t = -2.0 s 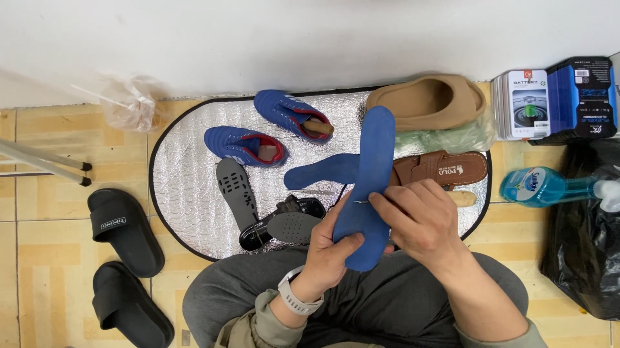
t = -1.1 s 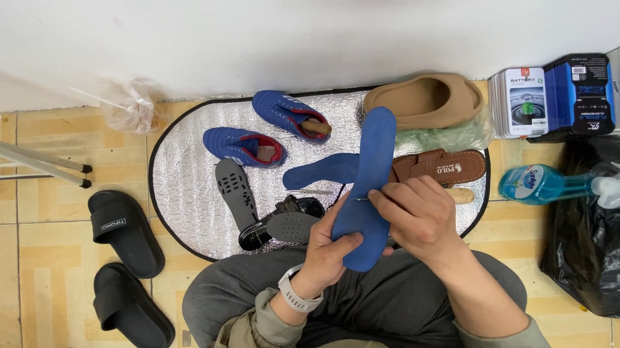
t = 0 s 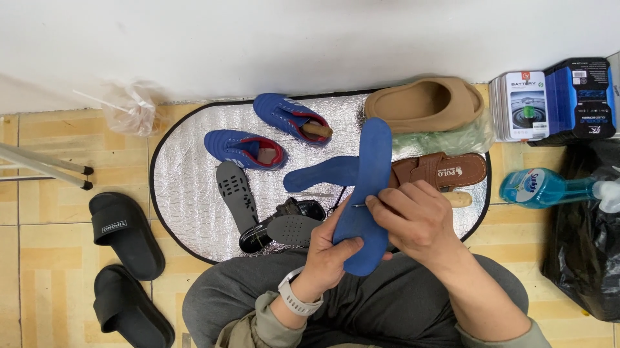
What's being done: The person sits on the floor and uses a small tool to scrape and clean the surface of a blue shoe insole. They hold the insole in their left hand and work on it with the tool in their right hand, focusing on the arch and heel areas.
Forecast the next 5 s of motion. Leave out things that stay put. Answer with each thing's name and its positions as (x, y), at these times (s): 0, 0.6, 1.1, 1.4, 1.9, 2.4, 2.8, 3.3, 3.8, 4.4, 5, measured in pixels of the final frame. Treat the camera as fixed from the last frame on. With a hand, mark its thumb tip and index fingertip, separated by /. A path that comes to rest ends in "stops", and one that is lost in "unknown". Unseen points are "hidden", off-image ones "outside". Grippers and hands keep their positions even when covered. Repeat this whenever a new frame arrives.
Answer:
right hand: (374, 210)/(370, 199) (378, 208)/(368, 198) (381, 210)/(369, 196) (381, 207)/(369, 195) (378, 215)/(366, 200) (380, 204)/(374, 195) (383, 202)/(374, 193) (373, 203)/(369, 202) (362, 223)/(365, 205) (366, 211)/(362, 205) (373, 200)/(371, 197)

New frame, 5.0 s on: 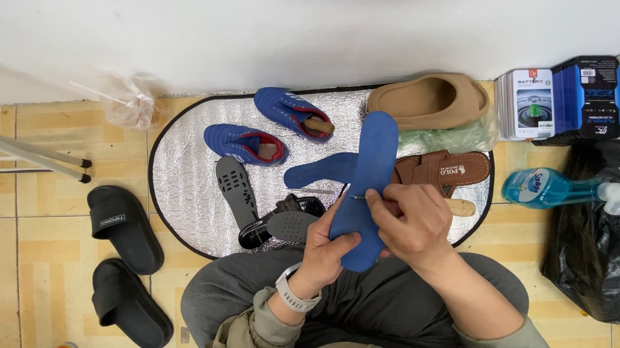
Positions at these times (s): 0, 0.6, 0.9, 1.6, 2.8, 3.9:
small metal tool with wooden handle: (363, 197) (362, 192) (360, 193) (350, 211) (360, 193) (363, 192)
right hand: (374, 198)/(372, 195) (386, 193)/(363, 187) (381, 196)/(361, 190) (368, 213)/(351, 208) (385, 192)/(363, 190) (388, 191)/(365, 191)

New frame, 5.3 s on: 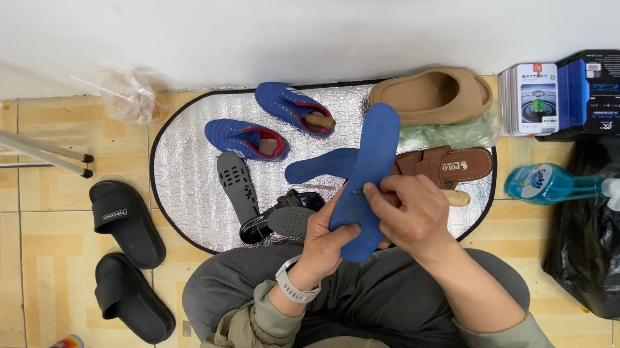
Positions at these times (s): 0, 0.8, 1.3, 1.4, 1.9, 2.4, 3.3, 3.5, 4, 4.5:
blue shoe insole: (366, 182) (369, 181) (361, 181) (360, 180) (355, 173) (331, 202) (322, 207) (322, 200) (321, 207) (322, 207)
small metal tool with wooden handle: (361, 191) (356, 203) hidden hidden hidden (370, 201) (355, 189) (354, 202) (349, 200) (346, 201)
left hand: (363, 230)/(352, 185) (356, 229)/(348, 190) (362, 229)/(349, 177) (361, 227)/(349, 177) (362, 225)/(344, 176) (329, 202)/(347, 174) (344, 223)/(333, 196) (338, 211)/(338, 219) (335, 214)/(329, 233) (336, 214)/(331, 227)
right hand: (387, 192)/(364, 189) (381, 197)/(359, 202) (428, 149)/(409, 146) (395, 177)/(384, 163) (389, 184)/(382, 172) (357, 198)/(349, 196) (360, 188)/(354, 180) (360, 204)/(357, 197) (359, 203)/(352, 200) (355, 205)/(348, 202)

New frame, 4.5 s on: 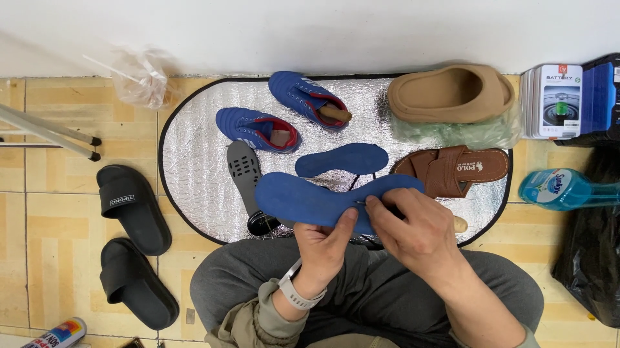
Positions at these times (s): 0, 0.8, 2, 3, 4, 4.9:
small metal tool with wooden handle: (364, 202) (366, 203) (370, 192) (373, 192) (361, 201) (354, 206)
left hand: (352, 215)/(347, 227) (354, 217)/(348, 225) (353, 218)/(346, 227) (353, 217)/(352, 212) (352, 216)/(350, 210) (354, 216)/(352, 217)
right hand: (373, 206)/(366, 203) (375, 208)/(368, 206) (376, 201)/(376, 192) (380, 198)/(379, 193) (370, 205)/(369, 202) (363, 211)/(362, 202)

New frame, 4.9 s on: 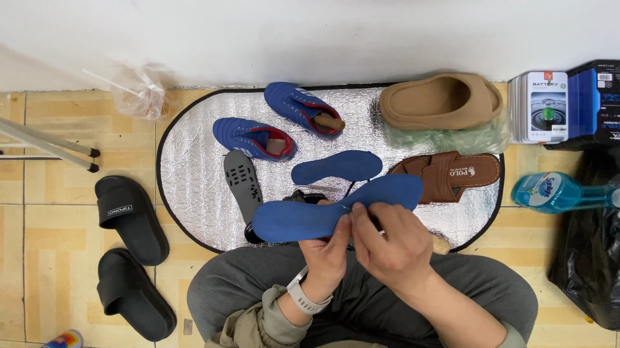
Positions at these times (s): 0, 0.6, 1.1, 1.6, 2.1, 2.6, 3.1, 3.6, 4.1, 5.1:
blue shoe insole: (337, 214) (330, 216) (328, 211) (337, 210) (330, 209) (331, 209) (337, 210) (339, 210) (338, 210) (330, 198)
small metal tool with wooden handle: (350, 209) (390, 188) (371, 206) (357, 210) (381, 207) (374, 205) (362, 209) (358, 210) (370, 208) (367, 201)
left hand: (350, 219)/(348, 220) (347, 224)/(341, 217) (340, 222)/(335, 228) (353, 224)/(350, 234) (341, 219)/(336, 225) (345, 222)/(340, 232) (353, 224)/(350, 228) (357, 224)/(356, 228) (354, 225)/(349, 229) (336, 211)/(330, 200)
right hand: (359, 214)/(357, 205) (401, 197)/(395, 185) (384, 215)/(377, 208) (370, 218)/(365, 213) (395, 208)/(390, 213) (388, 206)/(385, 216) (376, 212)/(370, 215) (371, 216)/(365, 213) (385, 212)/(377, 213) (385, 209)/(373, 206)

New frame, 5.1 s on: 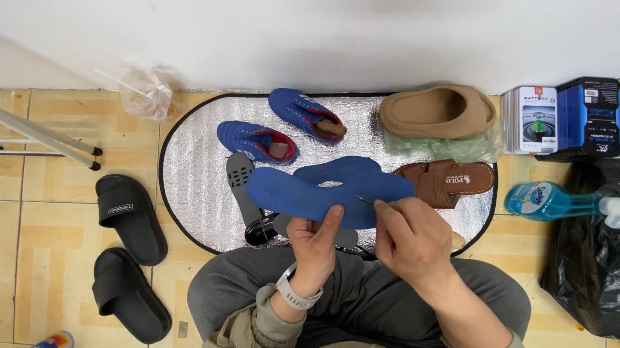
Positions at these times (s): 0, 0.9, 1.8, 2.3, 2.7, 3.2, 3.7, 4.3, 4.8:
blue shoe insole: (331, 200) (342, 199) (341, 201) (342, 203) (341, 201) (343, 202) (342, 201) (343, 202) (349, 205)
small metal tool with wooden handle: (370, 202) (360, 215) (366, 206) (366, 208) (369, 203) (367, 208) (369, 202) (371, 209) (391, 205)
left hand: (337, 213)/(332, 201) (346, 228)/(348, 216) (348, 230)/(350, 225) (347, 229)/(351, 227) (347, 226)/(348, 230) (348, 229)/(352, 228) (348, 227)/(348, 232) (349, 227)/(350, 231) (356, 239)/(347, 206)
right hand: (387, 209)/(376, 207) (376, 222)/(369, 217) (381, 216)/(373, 207) (382, 215)/(374, 210) (384, 207)/(368, 207) (382, 210)/(370, 211) (382, 210)/(369, 206) (385, 210)/(373, 216) (402, 207)/(394, 207)

